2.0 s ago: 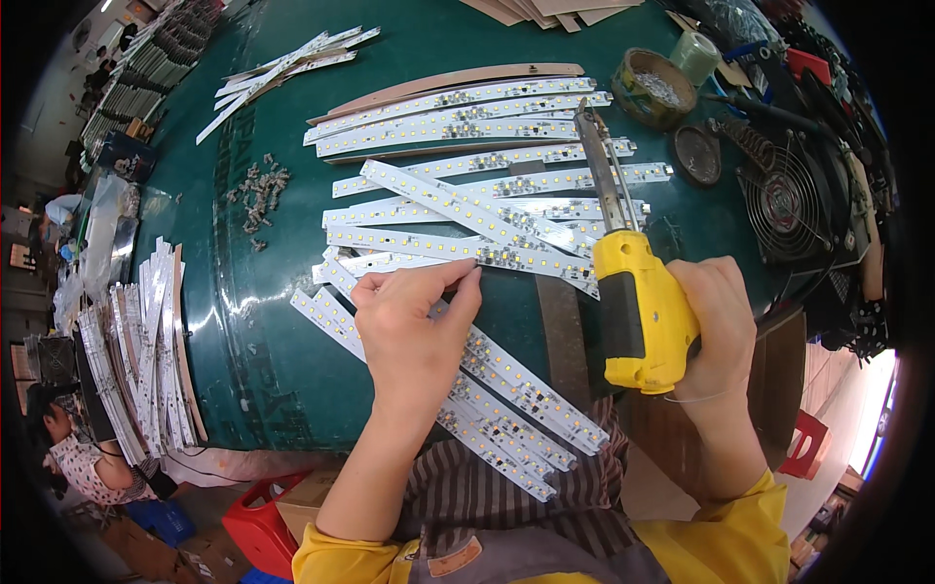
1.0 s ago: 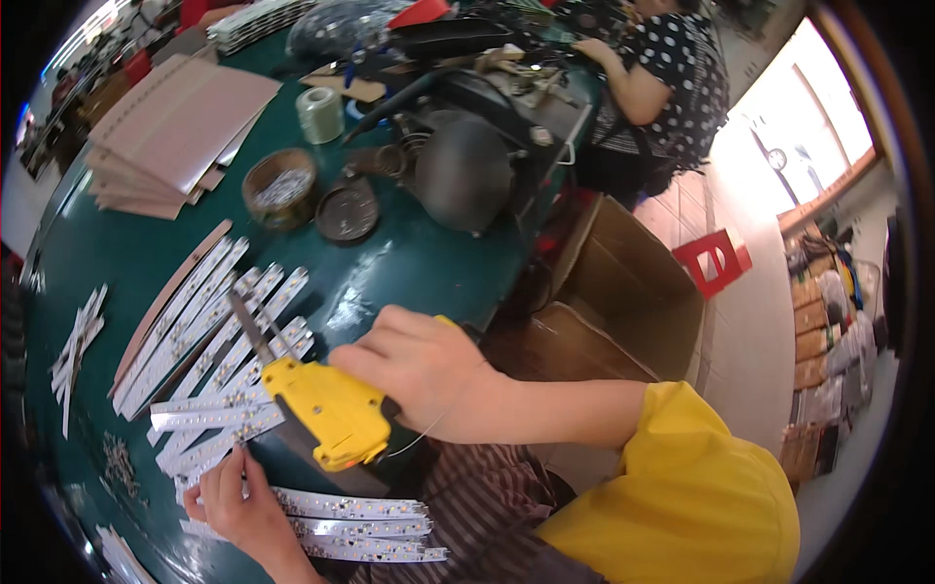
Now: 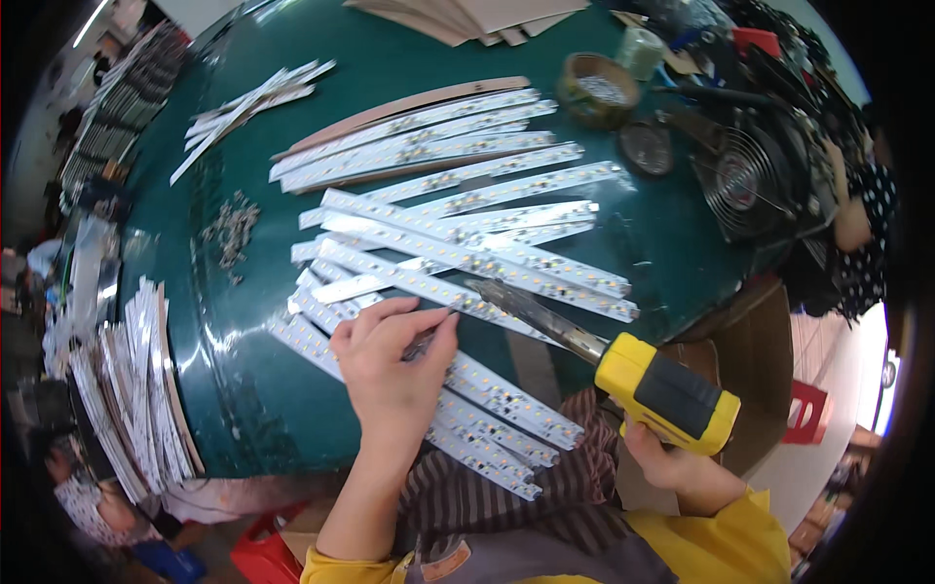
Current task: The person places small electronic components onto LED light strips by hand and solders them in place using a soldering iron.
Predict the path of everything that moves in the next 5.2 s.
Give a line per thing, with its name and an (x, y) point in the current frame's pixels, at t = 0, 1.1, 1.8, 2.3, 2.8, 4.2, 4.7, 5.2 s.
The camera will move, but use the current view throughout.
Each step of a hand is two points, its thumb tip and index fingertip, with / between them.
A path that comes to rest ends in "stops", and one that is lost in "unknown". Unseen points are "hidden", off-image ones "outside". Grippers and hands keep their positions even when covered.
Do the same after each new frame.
yellow soldering gun: (646, 383) (675, 367) (644, 364) (691, 345) (664, 336) (648, 315) (630, 327) (636, 348)
white LED strip: (441, 291) (441, 291) (441, 291) (441, 291) (438, 297) (453, 354) hidden hidden
left hand: (447, 325)/(436, 313) (449, 323)/(442, 314) (450, 326)/(442, 314) (449, 326)/(441, 316) (440, 325)/(426, 311) (449, 280)/(440, 258) (453, 284)/(446, 273) (444, 284)/(443, 274)
right hand: (612, 429)/(616, 396) (624, 421)/(628, 380) (617, 415)/(622, 369) (628, 404)/(648, 354) (617, 365)/(644, 332) (616, 341)/(651, 302) (615, 351)/(642, 304) (613, 373)/(644, 322)

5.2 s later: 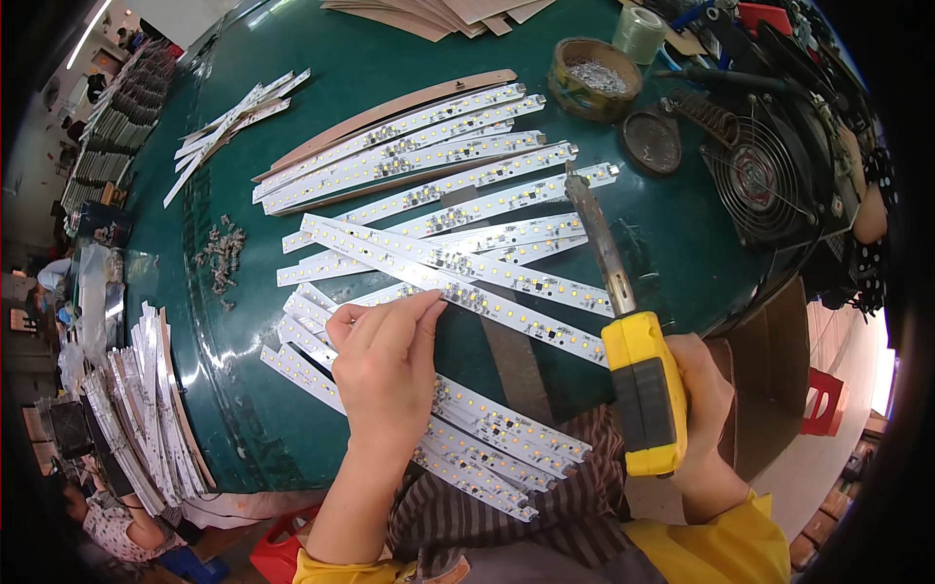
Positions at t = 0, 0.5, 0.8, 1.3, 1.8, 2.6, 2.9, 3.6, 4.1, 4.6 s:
yellow soldering gun: (641, 372) (654, 404) (650, 405) (653, 403) (657, 391) (654, 389) (678, 383) (657, 393) (708, 369) (690, 377)
white LED strip: (459, 292) (464, 306) (463, 309) (456, 302) (456, 302) (456, 302) (456, 302) (460, 305) (451, 331) (454, 333)
left hand: (434, 307)/(432, 297) (439, 322)/(439, 311) (441, 331)/(445, 316) (446, 333)/(440, 323) (447, 331)/(441, 325) (448, 327)/(441, 322) (448, 326)/(441, 321) (451, 328)/(443, 318) (351, 338)/(343, 322) (261, 325)/(252, 309)
right hand: (617, 398)/(651, 345) (621, 406)/(654, 373) (614, 417)/(649, 379) (621, 448)/(626, 417) (622, 442)/(624, 404) (614, 435)/(613, 406) (637, 433)/(638, 391) (620, 406)/(647, 366) (631, 415)/(655, 370) (630, 430)/(646, 377)

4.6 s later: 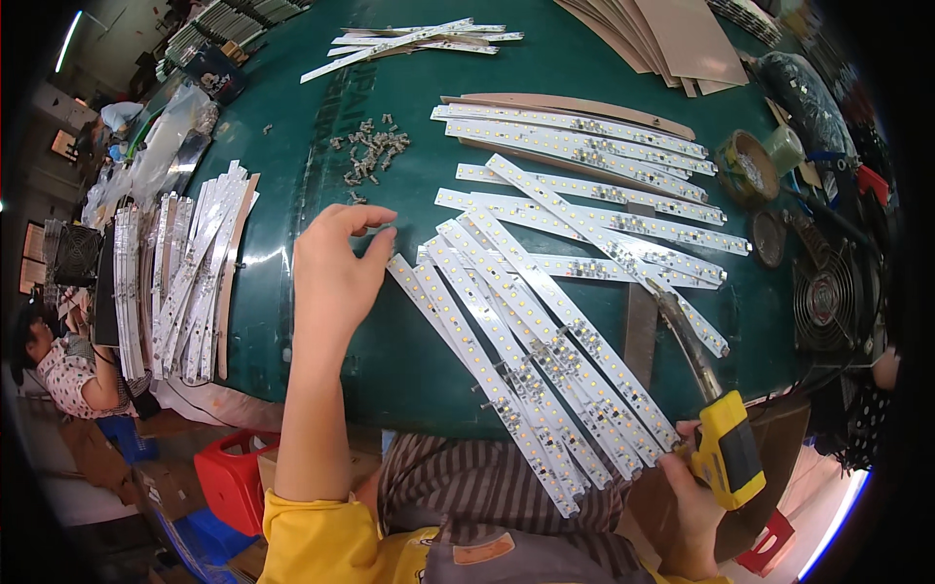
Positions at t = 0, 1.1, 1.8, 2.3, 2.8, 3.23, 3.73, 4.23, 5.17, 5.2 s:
yellow soldering gun: (728, 435) (728, 347) (712, 413) (722, 426) (709, 432) (699, 436) (707, 429) (732, 426) stops
white LED strip: (614, 248) (607, 249) (608, 289) (606, 312) (602, 310) (605, 310) (603, 308) (602, 312) (603, 297) (605, 300)
left hand: (387, 234)/(384, 215) (366, 200)/(365, 182) (370, 179)/(369, 175) (496, 220)/(492, 206) (580, 314)/(583, 305) (570, 317)/(585, 306) (571, 316)/(582, 300) (576, 317)/(571, 298) (605, 324)/(607, 295) (608, 325)/(607, 298)
right hand: (664, 466)/(696, 423) (701, 372)/(730, 350) (666, 427)/(705, 401) (668, 434)/(705, 411) (661, 435)/(700, 412) (662, 435)/(703, 406) (659, 440)/(697, 408) (678, 429)/(708, 411) (683, 437)/(705, 409) (681, 440)/(706, 410)

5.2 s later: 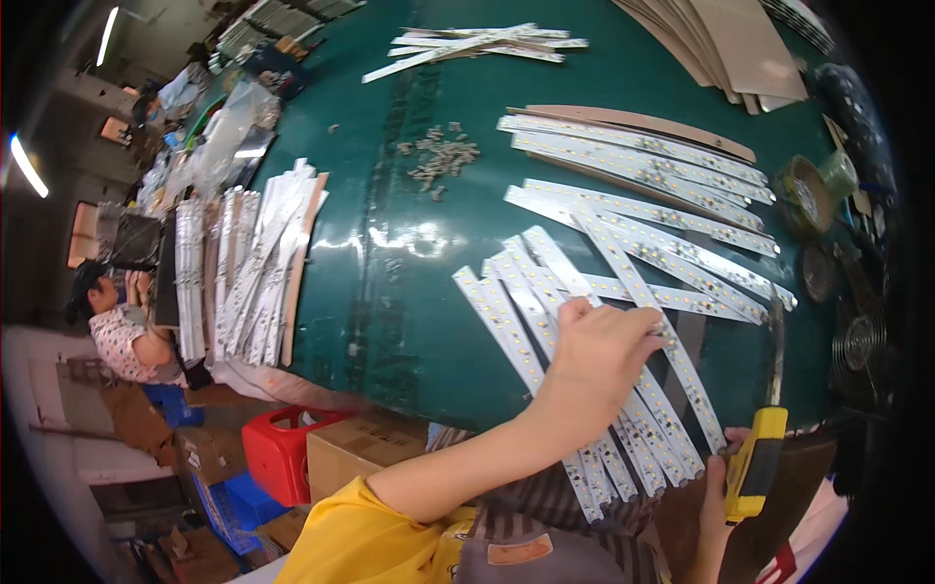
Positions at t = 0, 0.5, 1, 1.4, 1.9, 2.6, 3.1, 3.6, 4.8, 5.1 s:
yellow soldering gun: (758, 453) (758, 467) (755, 473) (745, 461) (735, 460) (749, 464) (746, 460) (774, 453) (784, 449) (784, 449)
white LED strip: (657, 318) (657, 332) (654, 332) (653, 327) (653, 327) (653, 327) (651, 330) (637, 337) (627, 347) (627, 347)
left hand: (656, 346)/(659, 320) (637, 346)/(639, 333) (629, 337)/(630, 325) (631, 338)/(629, 327) (632, 337)/(625, 331) (630, 335)/(624, 324) (631, 341)/(625, 331) (616, 311)/(616, 292) (454, 184)/(442, 175) (440, 193)/(433, 183)
right hand: (709, 463)/(738, 437) (715, 472)/(737, 452) (708, 493)/(720, 464) (702, 486)/(716, 454) (696, 484)/(709, 459) (697, 492)/(709, 465) (697, 465)/(734, 441) (699, 467)/(728, 440) (705, 472)/(756, 433) (708, 471)/(756, 433)

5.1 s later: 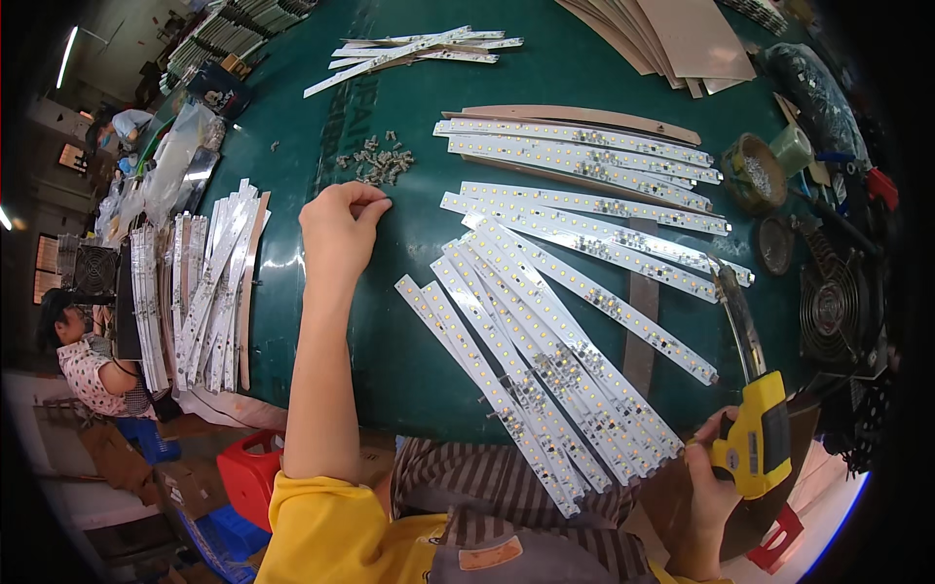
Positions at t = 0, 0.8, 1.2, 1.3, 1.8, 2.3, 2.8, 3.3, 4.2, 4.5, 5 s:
yellow soldering gun: (760, 420) (760, 418) (759, 413) (756, 412) (761, 406) (760, 405) (762, 403) (762, 406) (715, 382) (715, 391) (706, 403)
left hand: (380, 205)/(373, 195) (379, 184)/(369, 171) (391, 137)/(383, 127) (400, 130)/(392, 121) (325, 107)/(322, 98) (365, 135)/(358, 119) (407, 124)/(405, 115) (443, 132)/(439, 121) (567, 309)/(571, 296) (566, 317)/(572, 303) (573, 312)/(577, 298)
right hand: (683, 452)/(727, 409) (699, 440)/(734, 406) (701, 437)/(734, 405) (702, 437)/(734, 406) (710, 431)/(736, 401) (710, 428)/(738, 399) (713, 429)/(744, 399) (712, 430)/(747, 397) (698, 397)/(726, 374) (695, 403)/(726, 380) (687, 413)/(716, 392)

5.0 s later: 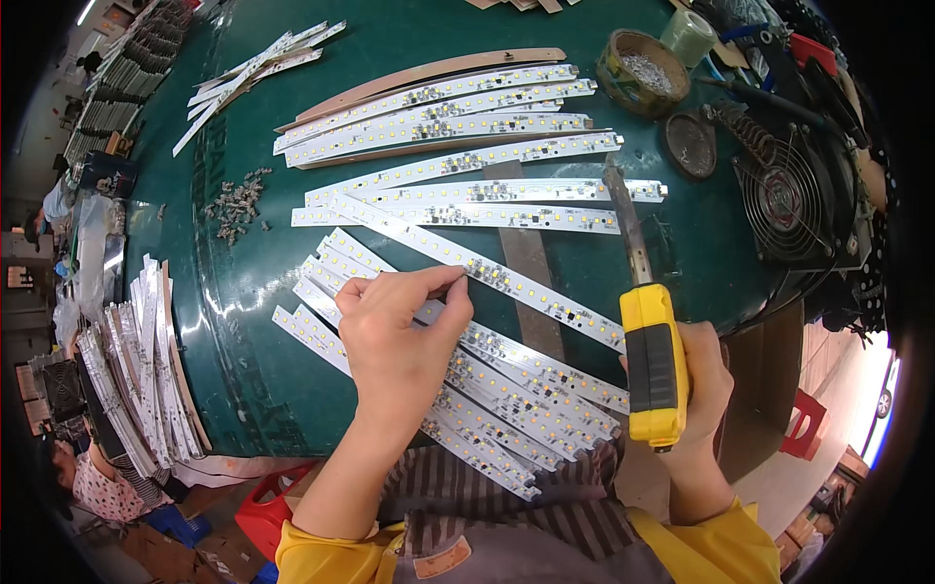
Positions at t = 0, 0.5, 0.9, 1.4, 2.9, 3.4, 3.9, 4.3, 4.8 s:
yellow soldering gun: (652, 347) (648, 353) (717, 354) (664, 349) (659, 357) (643, 364) (648, 344) (731, 337) (761, 334)
white LED strip: (485, 270) (483, 272) (485, 268) (485, 268) (489, 291) (476, 317) (494, 320) hidden hidden
left hand: (457, 291)/(454, 275) (459, 294)/(458, 284) (459, 296)/(453, 288) (459, 291)/(456, 284) (417, 364)/(409, 362) (515, 413)/(550, 390) (516, 421)/(534, 405) (385, 456)/(454, 368) (393, 370)/(436, 325)
right hand: (632, 363)/(659, 333) (628, 368)/(658, 335) (658, 402)/(673, 352) (632, 409)/(640, 352) (621, 398)/(642, 352) (603, 414)/(622, 375) (599, 408)/(627, 363) (663, 387)/(697, 342) (697, 367)/(733, 332)

